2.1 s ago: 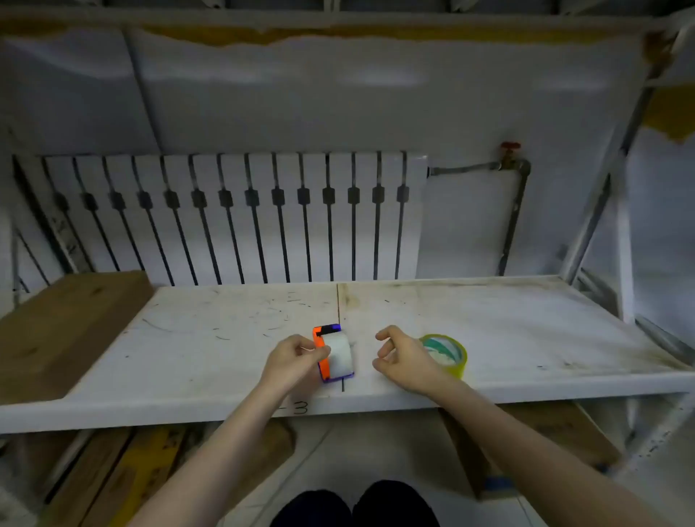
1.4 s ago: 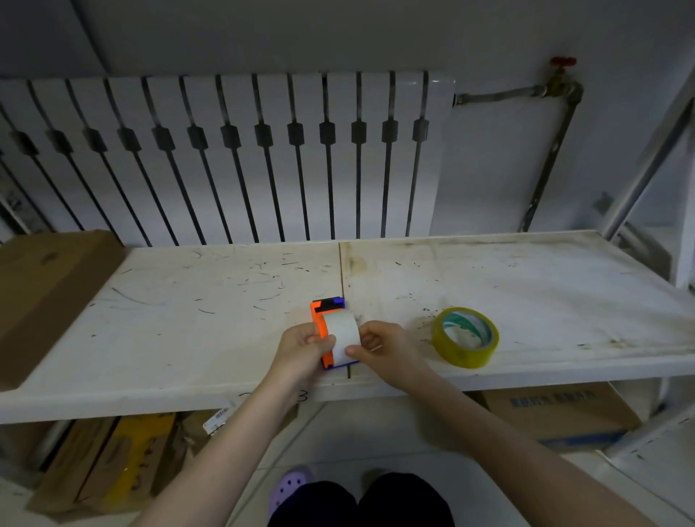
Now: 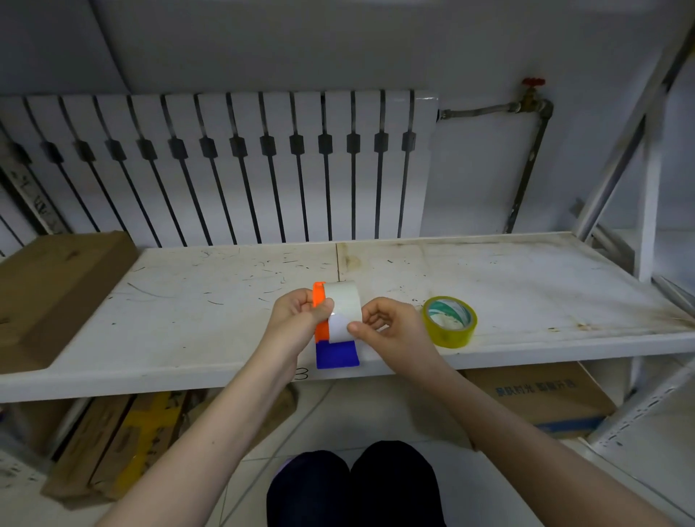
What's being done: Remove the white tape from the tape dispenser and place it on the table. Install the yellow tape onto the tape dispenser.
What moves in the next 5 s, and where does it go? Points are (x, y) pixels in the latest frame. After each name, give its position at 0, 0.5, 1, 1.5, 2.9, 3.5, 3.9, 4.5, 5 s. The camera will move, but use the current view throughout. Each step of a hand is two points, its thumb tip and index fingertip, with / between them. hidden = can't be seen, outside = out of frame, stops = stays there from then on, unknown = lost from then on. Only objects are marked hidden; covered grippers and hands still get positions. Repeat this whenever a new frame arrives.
orange and blue tape dispenser: (330, 325) (329, 325) (344, 325) (358, 320) (352, 309) (335, 253) (330, 255) (348, 258) (352, 296)
white tape roll: (343, 312) (354, 308) (430, 283) (553, 294) stops
yellow tape roll: (448, 321) (448, 321) (448, 321) (448, 321) (401, 295) (385, 266) (380, 269) (376, 283) (358, 313)
left hand: (329, 299)/(333, 303) (321, 303)/(325, 305) (343, 306)/(341, 306) (356, 304)/(347, 299) (341, 313)/(352, 307) (355, 300)/(358, 288) (347, 305)/(352, 289) (356, 311)/(363, 301) (367, 330)/(362, 315)
right hand: (347, 323)/(355, 321) (362, 325)/(370, 324) (437, 292)/(436, 290) (534, 311)/(539, 302) (425, 293)/(416, 298) (398, 288)/(388, 283) (390, 289)/(386, 289) (389, 298)/(382, 296) (386, 330)/(372, 288)

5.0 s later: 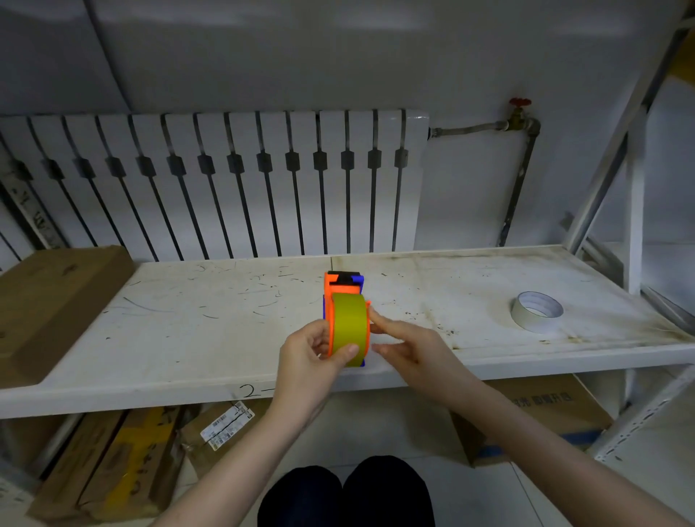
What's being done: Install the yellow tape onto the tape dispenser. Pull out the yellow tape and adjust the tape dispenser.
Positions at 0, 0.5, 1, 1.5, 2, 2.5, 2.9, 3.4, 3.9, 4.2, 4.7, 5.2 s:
orange and blue tape dispenser: (343, 310) (349, 308) (349, 310) (346, 312) (361, 334) (357, 343) (354, 348) (355, 346) (357, 348) (349, 347) (346, 356) (345, 341)
yellow tape roll: (349, 327) (366, 338) (365, 331) (360, 335) (359, 347) (352, 344) (344, 351) (341, 354) (343, 352) (347, 352) (346, 364) (344, 337)
left hand: (358, 344)/(353, 328) (372, 360)/(360, 349) (374, 358)/(364, 351) (371, 358)/(362, 358) (357, 370)/(361, 352) (350, 364)/(359, 345) (340, 336)/(341, 337) (341, 329)/(348, 332) (337, 348)/(341, 344) (346, 358)/(354, 348) (343, 365)/(335, 363) (349, 346)/(338, 317)
right hand: (377, 343)/(363, 302) (354, 331)/(355, 307) (359, 339)/(362, 336) (377, 350)/(365, 337) (378, 323)/(385, 308) (349, 355)/(355, 314) (343, 372)/(344, 324) (343, 380)/(347, 325) (344, 379)/(349, 324) (352, 344)/(347, 315) (347, 352)/(351, 346) (359, 315)/(358, 318)

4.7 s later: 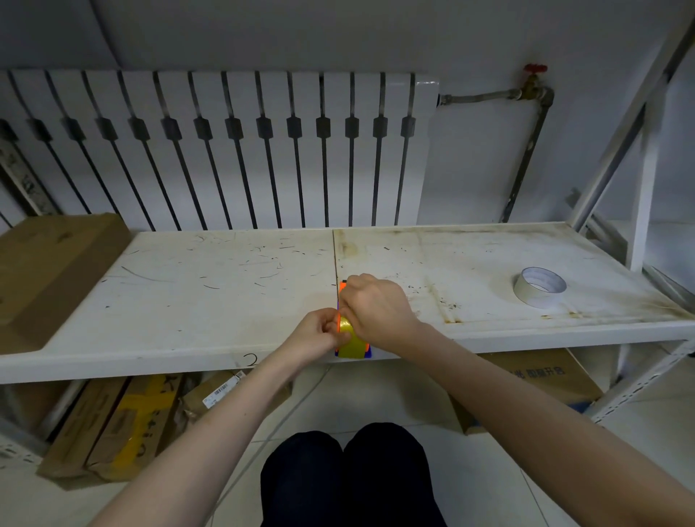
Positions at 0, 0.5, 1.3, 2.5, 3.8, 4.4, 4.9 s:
orange and blue tape dispenser: (351, 326) (350, 311) (359, 324) (357, 333) stops
yellow tape roll: (350, 335) (347, 309) (345, 312) (346, 315) stops
left hand: (347, 335)/(340, 333) (354, 317)/(343, 287) (356, 325)/(344, 286) (359, 314)/(341, 287) (355, 326)/(339, 292) (356, 326)/(344, 297) (356, 330)/(346, 301)
right hand: (352, 322)/(356, 317) (365, 286)/(363, 289) (354, 281)/(354, 298) (362, 297)/(367, 295) (389, 293)/(407, 276) (371, 289)/(375, 269) (356, 281)/(361, 261)

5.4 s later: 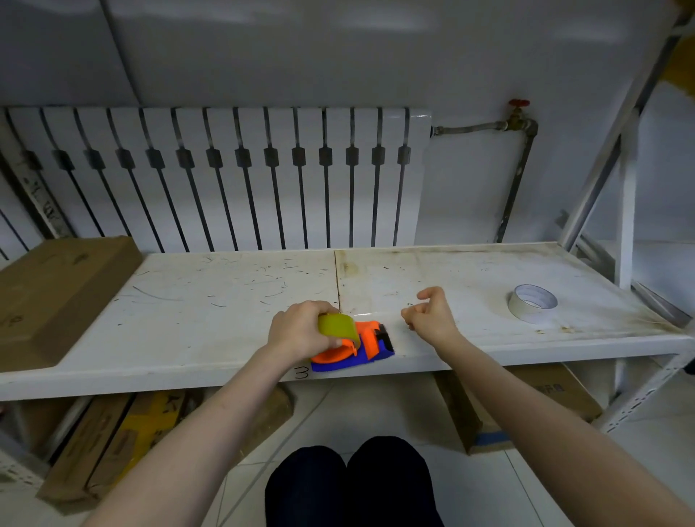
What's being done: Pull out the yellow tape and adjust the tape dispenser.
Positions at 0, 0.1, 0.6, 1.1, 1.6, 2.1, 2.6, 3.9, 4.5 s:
orange and blue tape dispenser: (354, 346) (354, 345) (354, 343) (356, 343) (337, 347) (341, 340) (346, 343) stops
yellow tape roll: (337, 330) (337, 330) (340, 325) (343, 325) (326, 322) (321, 328) (312, 322) stops
left hand: (346, 341)/(338, 310) (345, 339)/(337, 306) (360, 329)/(349, 303) (352, 330)/(346, 307) (337, 331)/(336, 279) (333, 329)/(329, 297) (358, 335)/(366, 324) (354, 349)/(360, 349) (349, 343)/(363, 330)
right hand: (404, 311)/(416, 297) (404, 317)/(416, 305) (399, 303)/(409, 292) (351, 289)/(356, 266) (388, 283)/(404, 266) (400, 327)/(412, 316) (400, 337)/(411, 331) (396, 351)/(406, 342) (398, 337)/(413, 332)

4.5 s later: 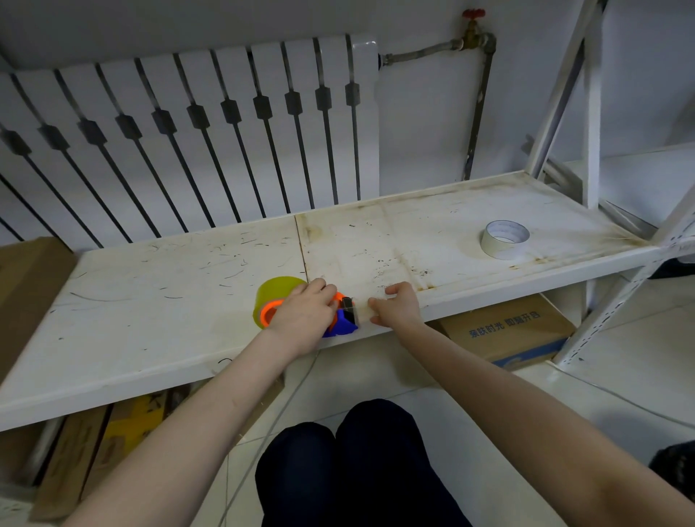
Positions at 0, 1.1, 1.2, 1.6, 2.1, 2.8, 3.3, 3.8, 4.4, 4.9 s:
orange and blue tape dispenser: (317, 316) (318, 316) (320, 314) (324, 308) (317, 314) (305, 308) (305, 309) (303, 312) (297, 313) (327, 297)
yellow tape roll: (278, 301) (283, 303) (284, 302) (282, 303) (280, 305) (261, 295) (263, 295) (282, 301) (270, 302) (316, 321)
left hand: (319, 315)/(332, 298) (356, 332)/(349, 306) (358, 330)/(350, 301) (364, 328)/(355, 271) (355, 320)/(348, 291) (332, 322)/(320, 280) (317, 319)/(325, 293) (279, 307)/(276, 270) (342, 332)/(334, 298) (352, 298)/(332, 258)
right hand: (371, 299)/(387, 291) (382, 306)/(399, 299) (384, 304)/(401, 297) (390, 289)/(405, 277) (366, 284)/(364, 268) (369, 293)/(371, 292) (366, 292)/(367, 296) (368, 302)/(370, 301) (367, 297)/(372, 296) (353, 243)/(365, 225)

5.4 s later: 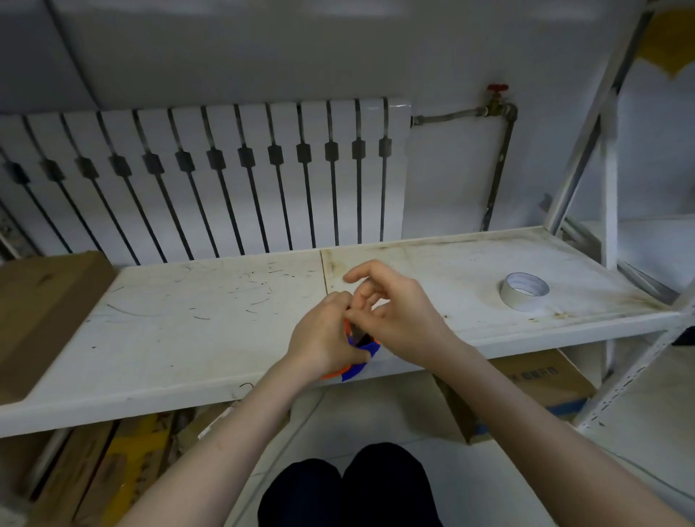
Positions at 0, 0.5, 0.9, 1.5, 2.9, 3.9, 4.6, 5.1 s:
orange and blue tape dispenser: (350, 350) (349, 347) (352, 343) (357, 351) (328, 343) (320, 346) (379, 341) (380, 342)
yellow tape roll: (335, 369) (333, 377) (330, 379) (334, 386) (290, 328) (294, 333) (374, 363) (376, 367)
left hand: (371, 350)/(362, 315) (374, 348)/(349, 306) (377, 351)/(352, 309) (383, 356)/(356, 314) (335, 346)/(339, 333) (367, 363)/(358, 335) (400, 342)/(379, 298) (395, 346)/(370, 299)
right hand: (351, 311)/(345, 281) (366, 288)/(378, 259) (378, 286)/(395, 254) (383, 290)/(401, 261) (390, 332)/(399, 326) (391, 335)/(400, 326) (404, 289)/(422, 270) (389, 309)/(407, 289)

